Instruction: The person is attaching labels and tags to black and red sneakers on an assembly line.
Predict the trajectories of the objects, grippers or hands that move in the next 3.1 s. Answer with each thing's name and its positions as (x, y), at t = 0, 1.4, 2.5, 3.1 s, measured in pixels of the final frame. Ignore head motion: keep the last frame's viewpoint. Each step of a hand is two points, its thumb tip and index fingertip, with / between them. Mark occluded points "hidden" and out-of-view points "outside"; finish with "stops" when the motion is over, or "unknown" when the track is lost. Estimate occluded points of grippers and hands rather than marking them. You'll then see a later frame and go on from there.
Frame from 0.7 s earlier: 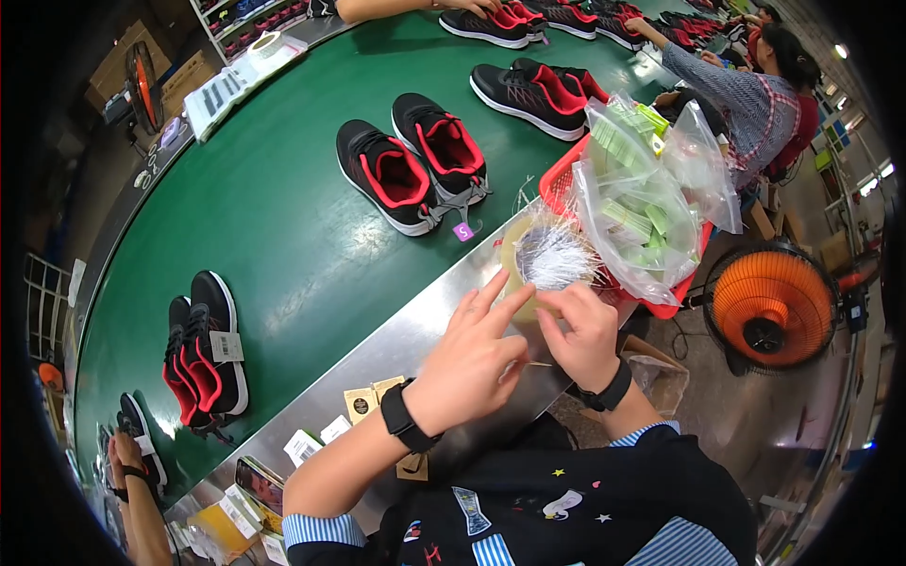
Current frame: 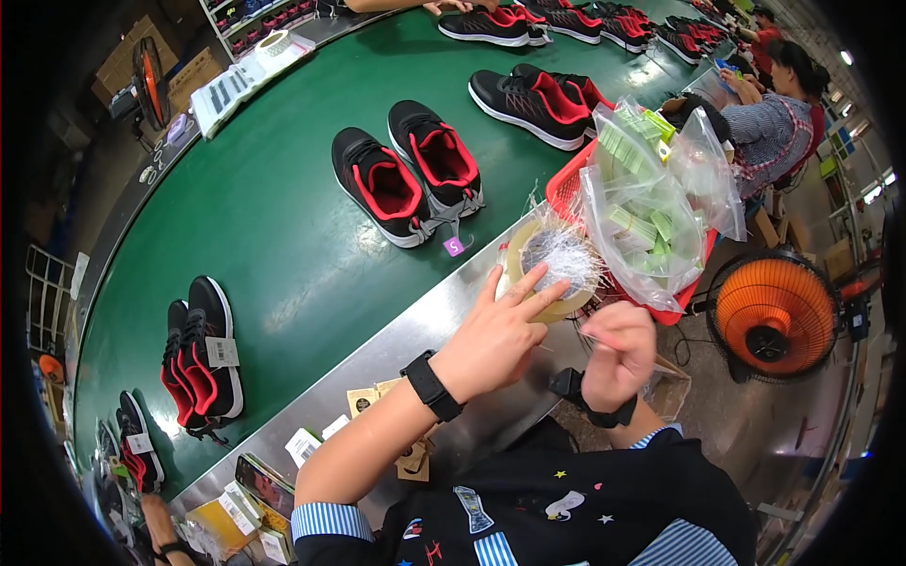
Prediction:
tan and green hang tags: hidden (481, 308) (463, 319) (470, 302)
thin white plastic tag fastener: (582, 331) (484, 290) (439, 276) (453, 263)
left hand: (520, 349)/(525, 346) (468, 313)/(469, 303) (398, 470)/(360, 395) (389, 474)/(376, 430)
right hand: (592, 338)/(599, 331) (496, 304)/(483, 276) (446, 279)/(450, 285) (456, 263)/(459, 268)

